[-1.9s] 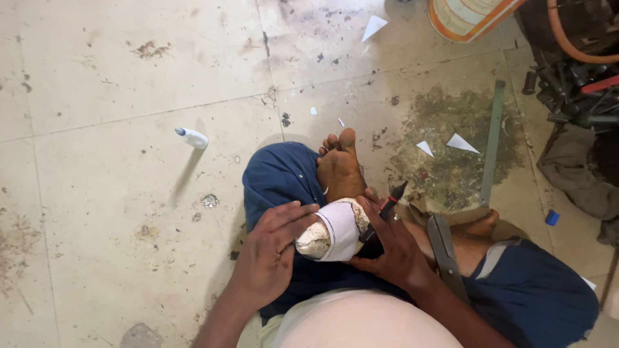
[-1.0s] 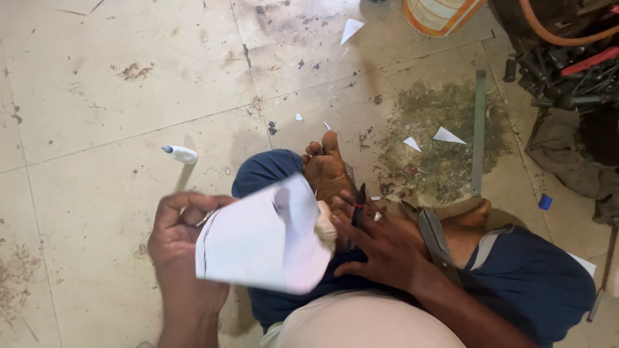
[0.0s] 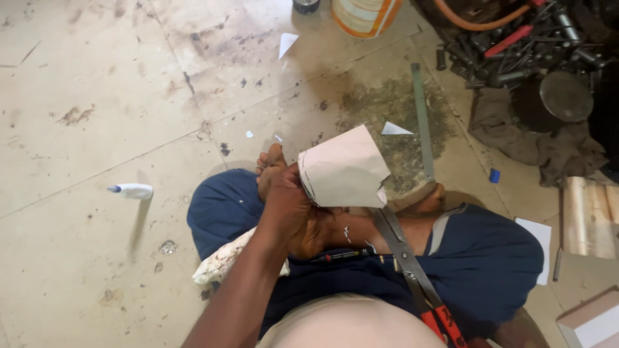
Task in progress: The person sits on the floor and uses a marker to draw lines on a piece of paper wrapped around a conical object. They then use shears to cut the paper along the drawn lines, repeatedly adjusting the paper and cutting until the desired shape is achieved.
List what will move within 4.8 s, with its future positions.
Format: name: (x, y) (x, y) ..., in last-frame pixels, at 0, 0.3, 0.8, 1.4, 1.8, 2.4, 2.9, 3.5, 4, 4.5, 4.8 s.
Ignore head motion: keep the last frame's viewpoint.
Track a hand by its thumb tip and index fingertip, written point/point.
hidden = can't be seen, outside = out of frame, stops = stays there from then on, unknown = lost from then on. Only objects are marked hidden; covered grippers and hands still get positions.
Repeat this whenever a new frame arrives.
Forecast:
white paper cone template: (344, 170) (355, 153) (362, 104) (389, 73) (392, 84) (398, 92) (404, 95) (418, 103) (435, 106) (436, 106) (451, 114)
large red-handled shears: (414, 276) (408, 271) (455, 251) (392, 214) (394, 207) (393, 209) (393, 210) (400, 218) (407, 221) (405, 218) (411, 220)
left hand: (327, 177)/(332, 162) (334, 175)/(343, 155) (338, 126)/(346, 108) (362, 115)/(362, 84) (363, 122)/(365, 98) (368, 125)/(372, 103) (371, 136)/(375, 109) (385, 134)/(393, 113) (394, 137)/(403, 118) (401, 141)/(409, 116) (399, 142)/(414, 121)
right hand: (467, 287)/(473, 284) (445, 268)/(449, 261) (423, 261)/(428, 249) (403, 252)/(384, 235) (399, 253)/(380, 239) (393, 268)/(386, 263) (404, 278)/(394, 267) (409, 280)/(413, 272) (416, 286)/(414, 263) (407, 281)/(405, 260) (412, 287)/(418, 270)

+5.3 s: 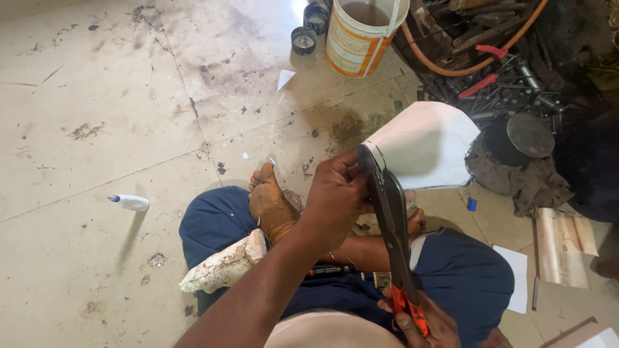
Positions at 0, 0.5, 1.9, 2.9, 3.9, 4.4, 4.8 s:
white paper cone template: (423, 147) (413, 153) (420, 151) (414, 143) (426, 159) (428, 162) (433, 163)
large red-handled shears: (397, 246) (387, 246) (398, 256) (396, 250) (407, 253) stops
left hand: (378, 166)/(391, 158) (374, 175)/(387, 161) (361, 163)/(378, 128) (377, 155)/(391, 137) (370, 167)/(383, 153) (371, 168)/(382, 151) (381, 171)/(394, 156)
right hand: (401, 308)/(399, 285) (390, 307)/(396, 295) (393, 312)/(395, 295) (394, 309)/(397, 298) (406, 313)/(409, 291) stops

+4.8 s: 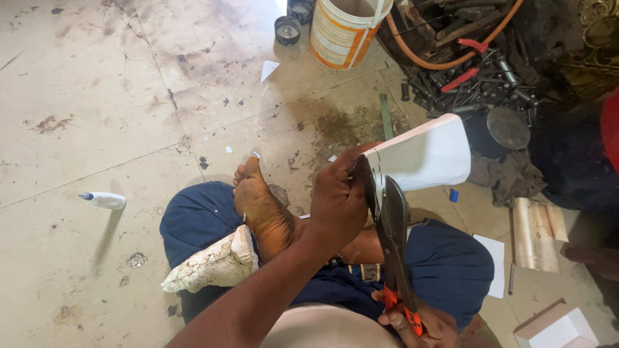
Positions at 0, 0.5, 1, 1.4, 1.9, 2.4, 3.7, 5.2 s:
white paper cone template: (421, 155) (420, 159) (416, 161) (407, 156) (411, 157) (414, 159) (400, 146) (411, 164)
large red-handled shears: (393, 248) (390, 248) (385, 251) (378, 249) (385, 254) (384, 255) (386, 251) (387, 260)
left hand: (370, 164)/(382, 148) (367, 163)/(379, 148) (360, 163)/(374, 146) (352, 161)/(365, 142) (360, 167)/(374, 143) (363, 170)/(378, 146) (344, 153)/(361, 126) (355, 169)/(373, 141)
right hand: (392, 308)/(397, 282) (391, 311)/(390, 288) (383, 306)/(388, 282) (378, 305)/(384, 285) (382, 308)/(387, 292) (380, 306)/(385, 290) (384, 302)/(388, 291) (385, 319)/(388, 291)

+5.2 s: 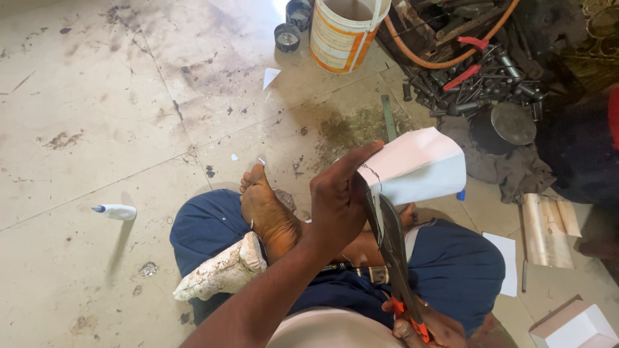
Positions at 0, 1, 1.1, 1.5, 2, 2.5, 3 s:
white paper cone template: (414, 165) (414, 168) (411, 165) (402, 170) (393, 174) (391, 163) (386, 161)
left hand: (359, 172)/(376, 144) (359, 170)/(377, 144) (356, 169)/(374, 143) (335, 198)/(289, 154) (353, 188)/(366, 167) (370, 182)/(370, 159) (355, 175)/(359, 153)
right hand: (396, 321)/(398, 293) (396, 316)/(402, 288) (397, 316)/(402, 288) (395, 315)/(399, 290) (389, 316)/(393, 293) (391, 307)/(396, 293) (396, 314)/(394, 286)

